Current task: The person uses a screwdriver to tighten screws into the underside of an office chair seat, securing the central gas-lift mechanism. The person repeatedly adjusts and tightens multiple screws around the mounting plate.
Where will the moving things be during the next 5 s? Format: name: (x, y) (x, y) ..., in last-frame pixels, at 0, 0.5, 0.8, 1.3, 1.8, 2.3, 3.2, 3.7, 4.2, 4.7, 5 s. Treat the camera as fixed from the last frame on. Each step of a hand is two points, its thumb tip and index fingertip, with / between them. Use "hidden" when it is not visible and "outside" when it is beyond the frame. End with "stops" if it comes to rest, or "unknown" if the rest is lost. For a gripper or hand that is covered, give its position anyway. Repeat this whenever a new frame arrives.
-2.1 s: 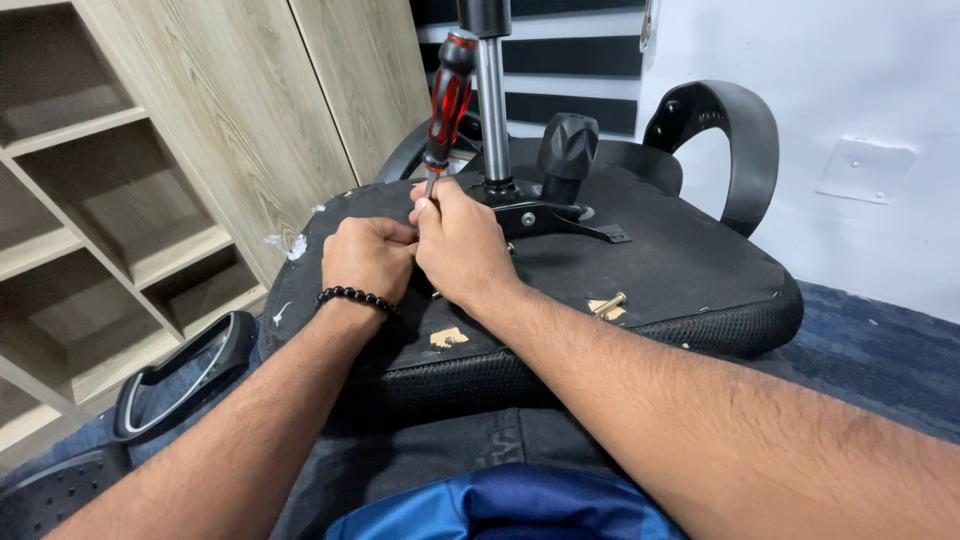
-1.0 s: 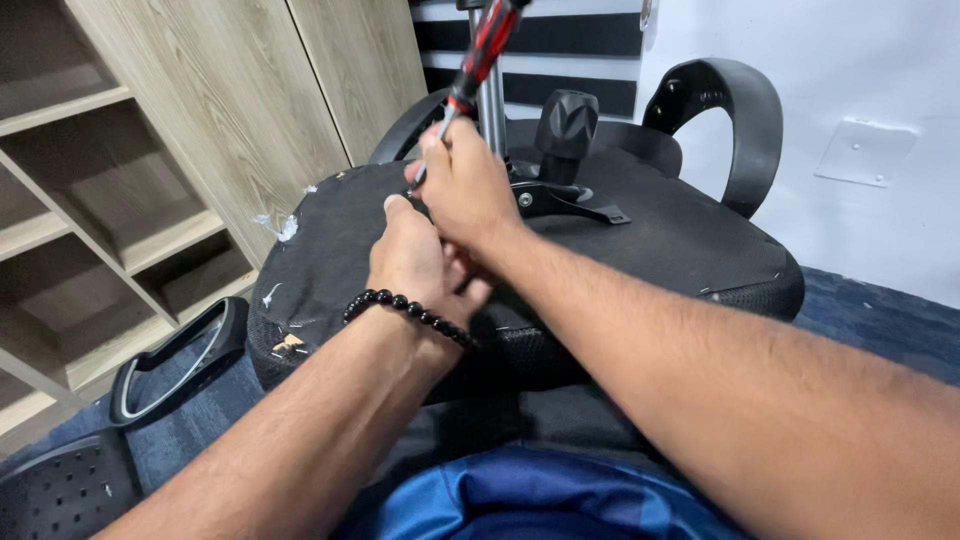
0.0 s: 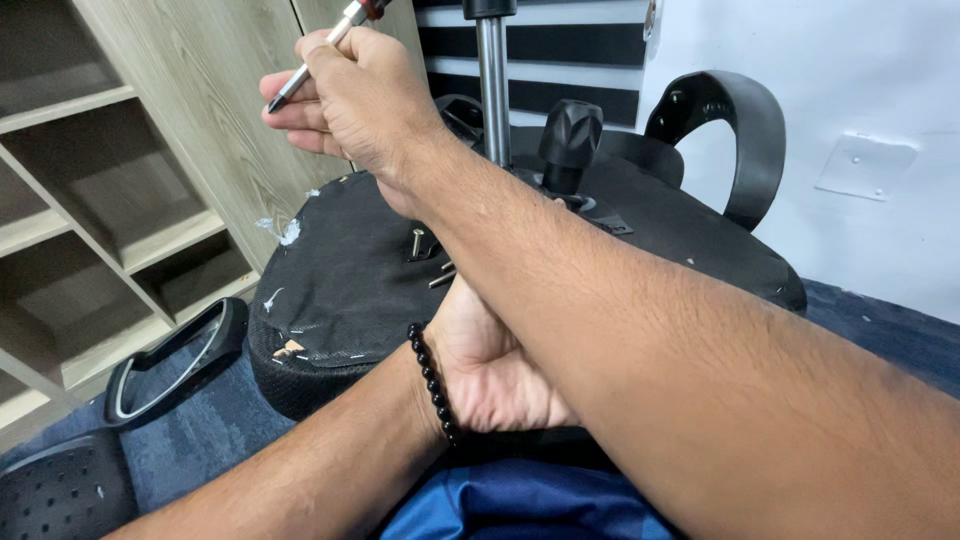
red and black screwdriver: (367, 8) (358, 13) (310, 20) (350, 13) (344, 15) (425, 18) (509, 140) (461, 147) (467, 143) (447, 136) (441, 132)
left hand: (528, 211)/(628, 304) (493, 191)/(605, 273) (508, 196)/(595, 282) (521, 208)/(623, 317) (529, 217)/(641, 327) (522, 241)/(509, 252) (419, 242)/(417, 229) stops
right hand: (311, 38)/(291, 67) (300, 42)/(281, 74) (277, 23)/(257, 64) (296, 40)/(277, 72) (290, 38)/(276, 73) (375, 40)/(355, 63) (464, 182)/(458, 186) (428, 182)/(423, 186) (433, 190)/(436, 203) (420, 189)/(438, 196) (410, 191)/(427, 200)

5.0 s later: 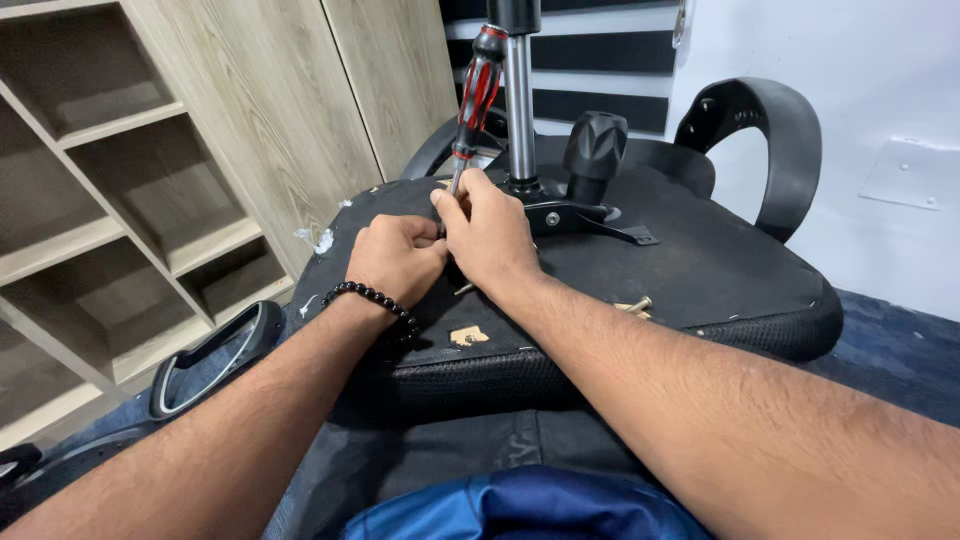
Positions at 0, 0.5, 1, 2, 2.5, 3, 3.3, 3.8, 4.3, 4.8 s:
red and black screwdriver: (466, 139) (469, 141) (463, 144) (444, 142) (468, 142) (423, 143) (446, 138) (451, 138) (411, 147) (400, 146)
right hand: (436, 196)/(452, 205) (439, 191)/(446, 203) (443, 199)/(438, 198) (435, 197)/(438, 198) (450, 196)/(442, 188) (429, 204)/(438, 209) (431, 202)/(448, 210) (432, 198)/(444, 205) (395, 115)/(376, 118) (381, 139)/(379, 132)

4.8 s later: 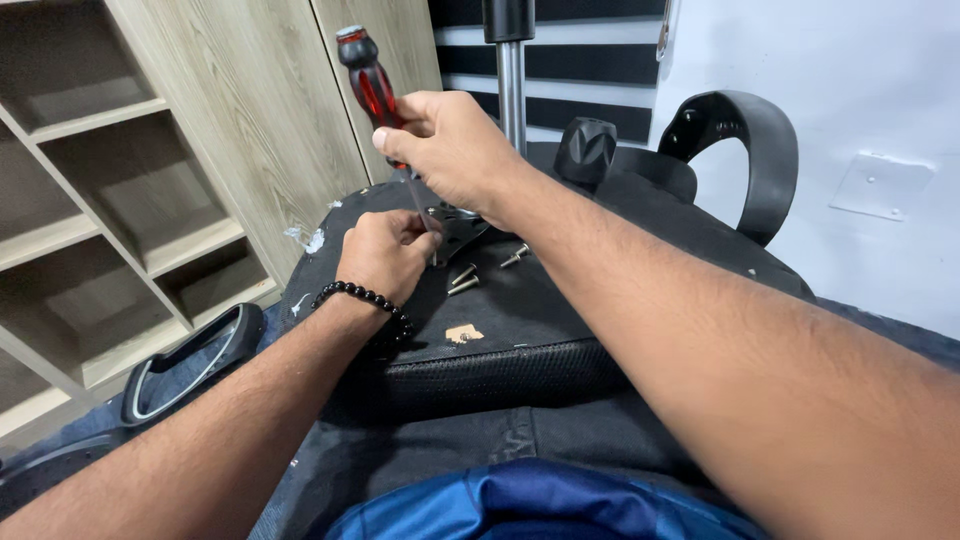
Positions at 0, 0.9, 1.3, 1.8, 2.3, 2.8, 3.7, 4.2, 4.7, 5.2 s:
red and black screwdriver: (396, 147) (415, 146) (421, 138) (452, 141) (495, 171) (490, 202) (472, 224) stops
left hand: (433, 237)/(434, 230) (441, 238)/(429, 228) (439, 240)/(435, 232) (446, 245)/(432, 230) (449, 252)/(438, 249) (449, 250)/(439, 243) (393, 204)/(396, 223) (401, 215)/(402, 240) (403, 224)/(413, 255) (407, 223)/(412, 252)
right hand: (376, 139)/(374, 132) (399, 137)/(399, 124) (397, 142)/(426, 139) (431, 128)/(431, 138) (471, 165)/(486, 163) (475, 209)/(493, 197) (468, 241)/(480, 213) (465, 244)/(479, 217) (464, 262)/(474, 237) (455, 262)/(470, 233)

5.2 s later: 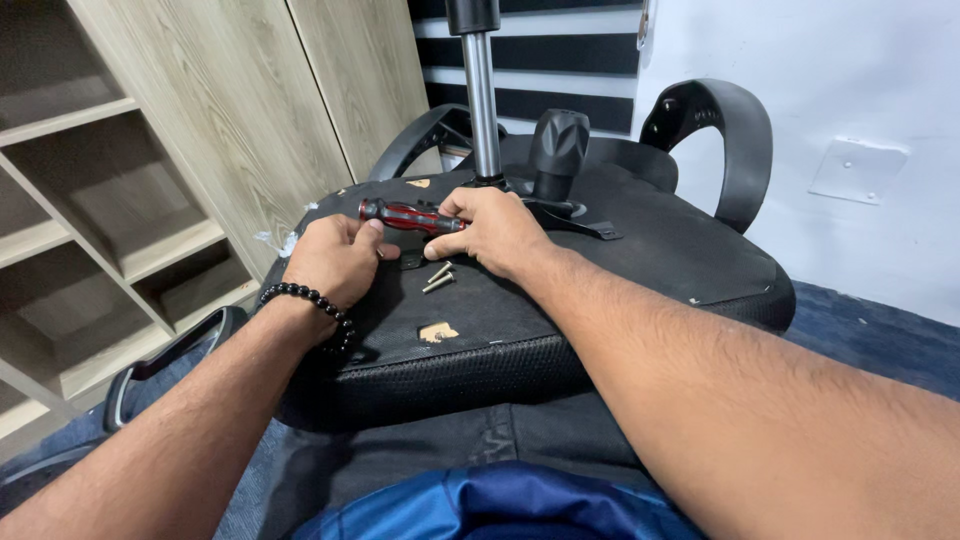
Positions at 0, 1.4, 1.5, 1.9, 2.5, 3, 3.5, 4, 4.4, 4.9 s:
red and black screwdriver: (450, 225) (430, 123) (425, 129) (419, 135) (395, 134) (372, 137) (389, 138) (393, 133) (385, 139) (381, 137)
left hand: (378, 222)/(386, 251) (412, 253)/(411, 238) (411, 255)/(408, 239) (405, 256)/(397, 227) (412, 250)/(406, 235) (406, 237)/(401, 232) (406, 238)/(403, 232) (416, 240)/(409, 234) (421, 250)/(393, 251) (402, 244)/(404, 251)
right hand: (429, 260)/(444, 230) (408, 106)/(416, 132) (399, 104)/(410, 141) (396, 125)/(409, 156) (368, 129)/(390, 164) (367, 139)/(381, 144) (383, 144)/(391, 133) (397, 187)/(385, 194) (389, 192)/(393, 186) (392, 195)/(382, 178)

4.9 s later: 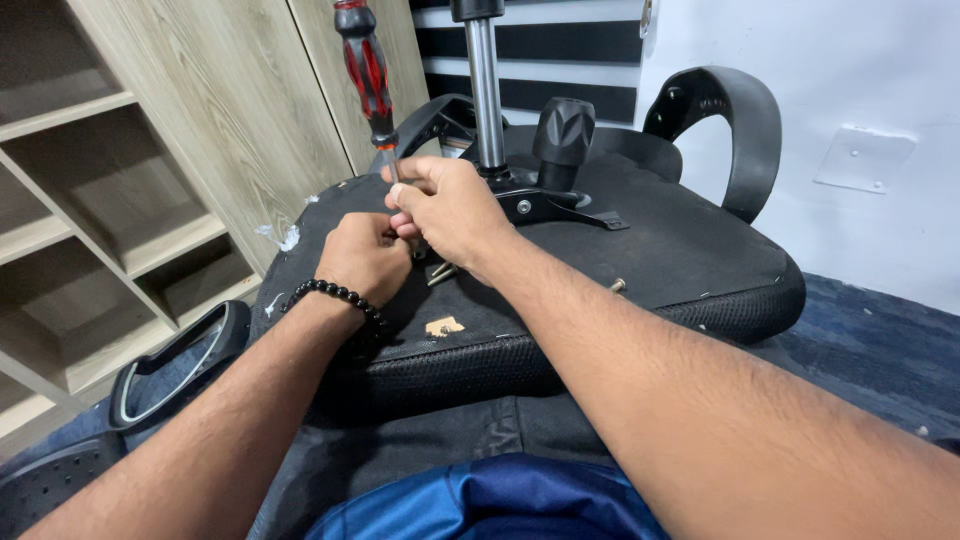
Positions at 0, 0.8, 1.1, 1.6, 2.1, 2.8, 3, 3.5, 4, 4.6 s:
red and black screwdriver: (382, 127) (423, 127) (432, 144) (396, 130) (392, 127) (415, 144) (424, 145) (414, 131) (394, 127) (408, 121)
left hand: (404, 237)/(407, 244) (410, 240)/(417, 233) (407, 234)/(412, 242) (409, 227)/(399, 232) (413, 227)/(400, 225) (401, 226)/(399, 226) (400, 225)/(400, 224) (409, 226)/(406, 220) (408, 229)/(400, 223) (407, 230)/(410, 229)
right hand: (394, 187)/(384, 169) (408, 192)/(409, 178) (404, 192)/(391, 194) (392, 192)/(396, 201) (398, 190)/(398, 190) (396, 195)/(394, 183) (405, 192)/(396, 188) (403, 184)/(402, 189) (397, 184)/(391, 196) (395, 190)/(397, 177)

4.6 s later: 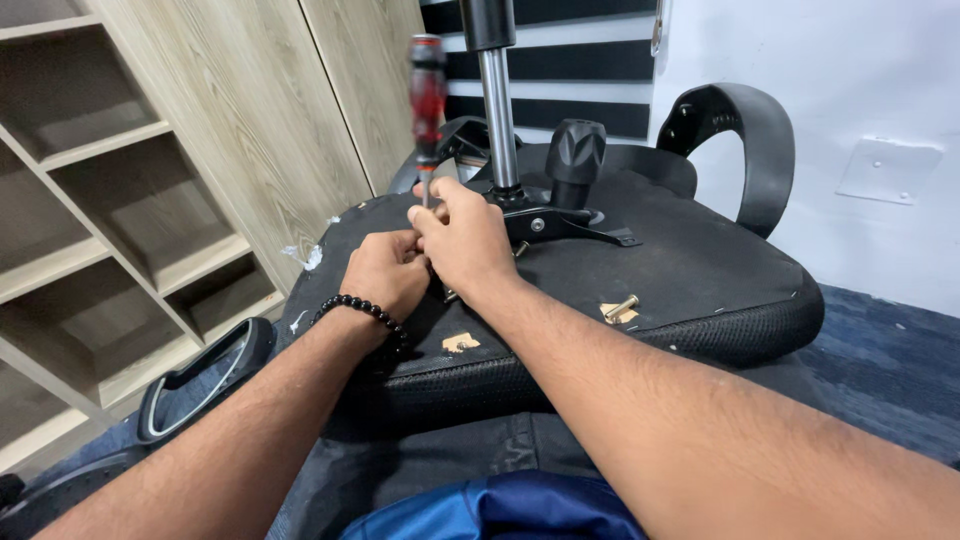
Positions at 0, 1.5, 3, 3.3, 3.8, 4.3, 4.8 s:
red and black screwdriver: (427, 147) (425, 155) (436, 150) (423, 154) (440, 178) (458, 169) (459, 169)
left hand: (427, 250)/(429, 248) (431, 248)/(421, 251) (439, 251)/(421, 250) (431, 253)/(422, 255) (436, 257)/(429, 261) (432, 256)/(424, 257) (438, 259)/(416, 265)
right hand: (415, 212)/(417, 199) (410, 216)/(433, 221) (424, 214)/(428, 211) (420, 218)/(431, 213) (420, 217)/(410, 216) (427, 207)/(425, 217) (429, 208)/(429, 218)

